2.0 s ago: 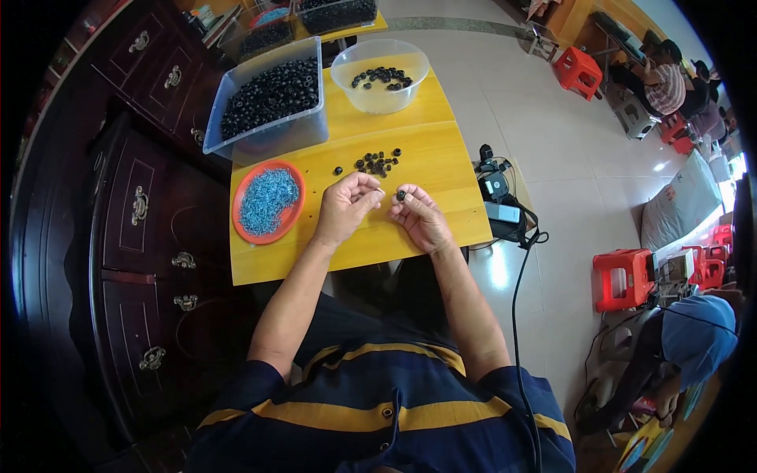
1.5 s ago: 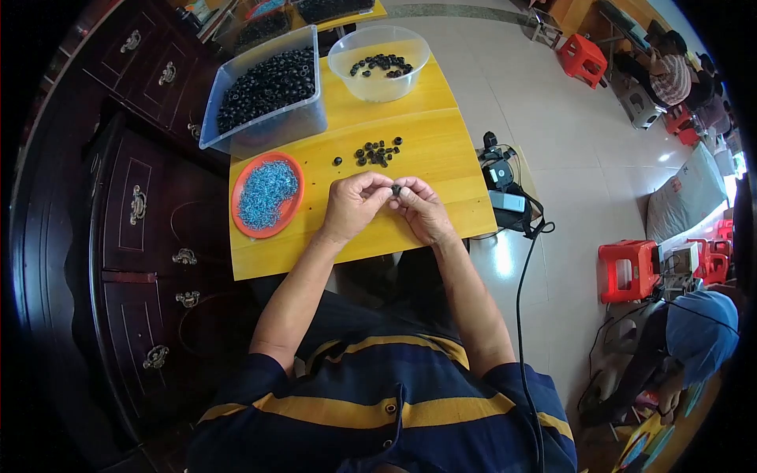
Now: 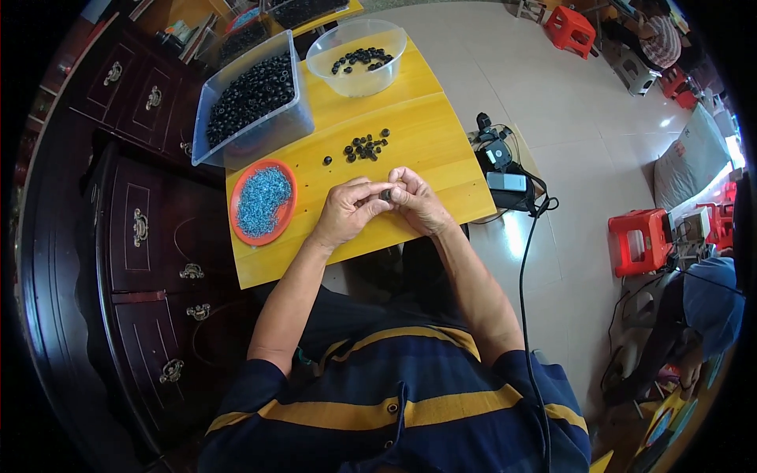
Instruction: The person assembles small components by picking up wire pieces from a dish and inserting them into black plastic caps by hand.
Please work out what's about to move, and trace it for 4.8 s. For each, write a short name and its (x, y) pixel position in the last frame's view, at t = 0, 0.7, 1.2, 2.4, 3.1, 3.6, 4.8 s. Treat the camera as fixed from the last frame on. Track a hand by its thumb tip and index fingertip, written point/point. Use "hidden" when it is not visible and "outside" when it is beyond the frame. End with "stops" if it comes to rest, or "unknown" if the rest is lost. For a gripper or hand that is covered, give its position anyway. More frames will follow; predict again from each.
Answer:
left hand: (389, 207)/(392, 189) (389, 209)/(390, 194) (379, 196)/(375, 192) (383, 196)/(386, 181) (393, 207)/(392, 191) (390, 202)/(388, 185) (384, 193)/(371, 201)

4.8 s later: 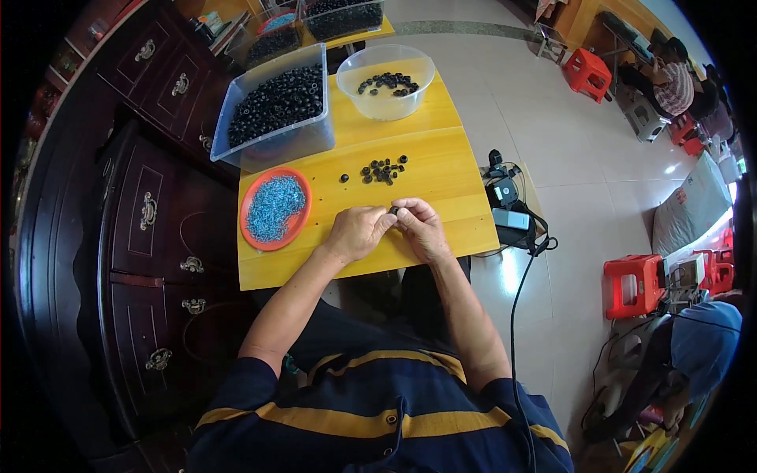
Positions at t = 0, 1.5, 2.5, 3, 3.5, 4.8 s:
round black plastic cap: (394, 210) (399, 201) (417, 195) (421, 194) (423, 193) (411, 200)
small black plastic insert: hidden (384, 212) (414, 232) (416, 229) (422, 228) hidden
left hand: (396, 218)/(382, 223) (388, 217)/(389, 213) (416, 237)/(406, 232) (412, 230)/(417, 221) (415, 231)/(426, 217) (395, 207)/(397, 199)
right hand: (402, 211)/(397, 204) (408, 201)/(403, 194) (425, 197)/(419, 189) (431, 198)/(422, 189) (432, 198)/(423, 189) (420, 202)/(413, 193)

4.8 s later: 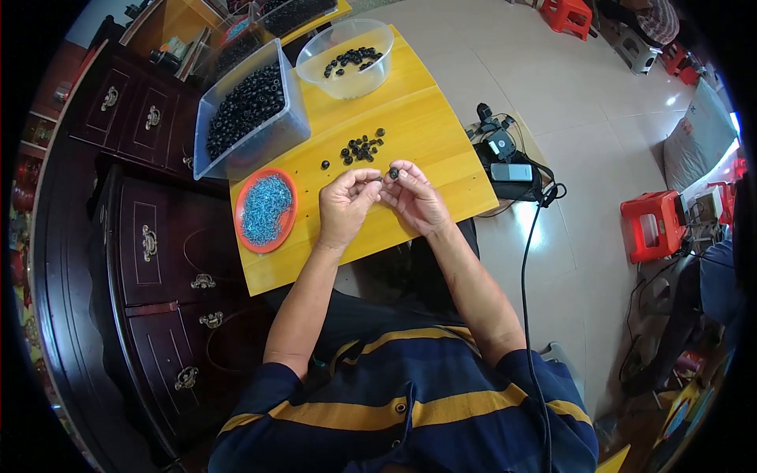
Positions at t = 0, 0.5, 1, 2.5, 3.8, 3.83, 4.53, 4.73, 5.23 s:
round black plastic cap: (394, 173) (387, 176) (384, 178) (379, 181) (381, 182) (381, 183) (382, 188) stops
left hand: (377, 183)/(378, 174) (380, 185)/(376, 181) (377, 184)/(373, 184) (369, 182)/(373, 187) (381, 188)/(377, 185) (381, 190)/(378, 183) (386, 199)/(384, 181) (388, 200)/(386, 182) (389, 201)/(388, 187)
right hand: (404, 173)/(396, 165) (397, 176)/(391, 169) (392, 179)/(389, 171) (388, 182)/(384, 176) (391, 182)/(384, 178) (391, 182)/(384, 178) (392, 184)/(375, 187) (394, 186)/(373, 188) (395, 190)/(376, 190)

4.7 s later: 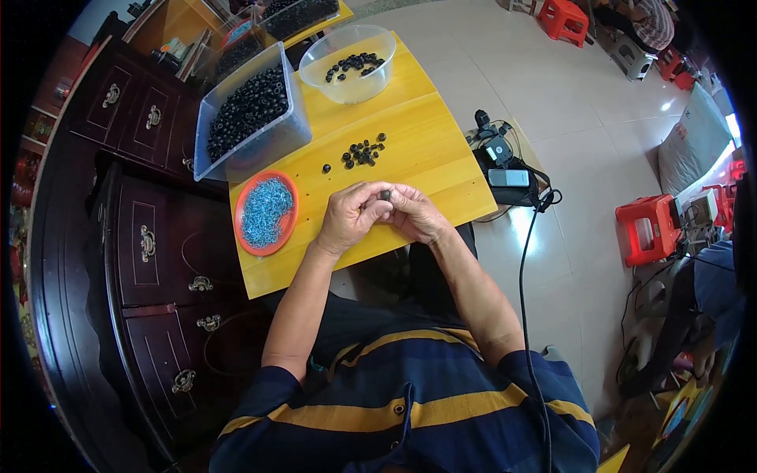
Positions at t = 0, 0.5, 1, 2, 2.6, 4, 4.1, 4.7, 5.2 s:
round black plastic cap: (386, 195) (387, 197) (388, 195) (385, 192) (380, 194) (376, 194) (377, 195) (377, 208) (379, 206)
left hand: (390, 204)/(388, 186) (391, 205)/(390, 191) (390, 205)/(391, 188) (390, 200)/(391, 183) (380, 203)/(379, 188) (370, 200)/(366, 196) (370, 200)/(366, 196) (377, 218)/(380, 202) (387, 218)/(383, 211)
right hand: (396, 190)/(374, 192) (397, 194)/(378, 194) (397, 191)/(376, 191) (397, 186)/(379, 185) (388, 191)/(372, 186) (383, 196)/(379, 187) (383, 197)/(379, 187) (384, 205)/(386, 195) (391, 206)/(395, 203)

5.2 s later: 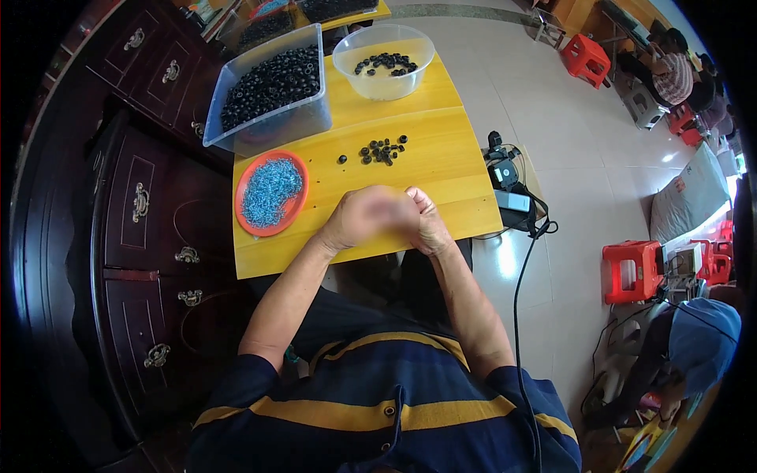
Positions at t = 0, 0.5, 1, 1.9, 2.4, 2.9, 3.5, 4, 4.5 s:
round black plastic cap: (392, 206) (395, 205) (393, 200) (400, 191) (397, 191) (394, 193) (390, 201) (385, 204) (387, 208)
left hand: (399, 219)/(395, 211) (395, 216)/(397, 203) (388, 212)/(392, 193) (384, 195)/(381, 190) (394, 200)/(389, 194) (391, 199)/(388, 194) (386, 209)/(384, 199) (388, 217)/(394, 203) (391, 220)/(390, 208)
right hand: (403, 208)/(407, 206) (402, 203)/(406, 202) (403, 201)/(401, 194) (410, 191)/(406, 188) (409, 191)/(404, 188) (402, 193)/(401, 190) (399, 196)/(398, 193) (394, 201)/(399, 199) (395, 204)/(401, 203)

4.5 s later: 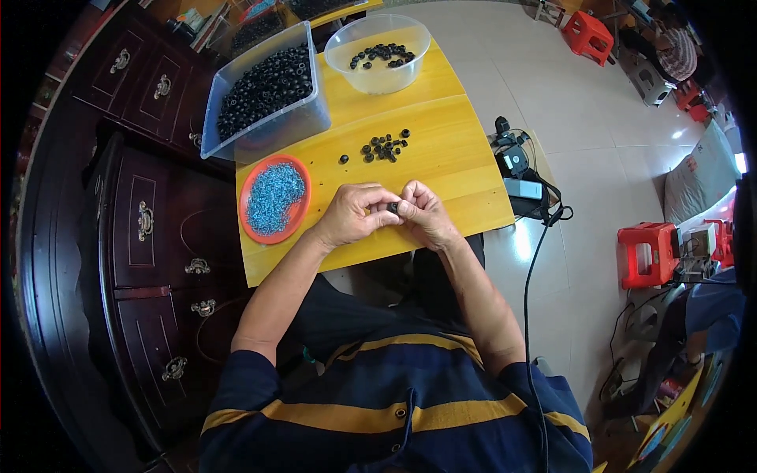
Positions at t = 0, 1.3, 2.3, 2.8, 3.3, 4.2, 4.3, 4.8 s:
round black plastic cap: (394, 207) (396, 207) (380, 217) (366, 209) (358, 212) (390, 209) (393, 209) (401, 206)
left hand: (399, 219)/(396, 207) (398, 214)/(398, 204) (379, 223)/(380, 213) (367, 220)/(368, 206) (361, 218)/(361, 206) (392, 215)/(395, 201) (396, 216)/(398, 201) (403, 211)/(405, 200)
right hand: (401, 202)/(408, 201) (405, 201)/(409, 203) (390, 213)/(394, 208) (376, 201)/(380, 200) (367, 206)/(373, 204) (398, 205)/(403, 202) (400, 206)/(407, 202) (409, 204)/(414, 200)

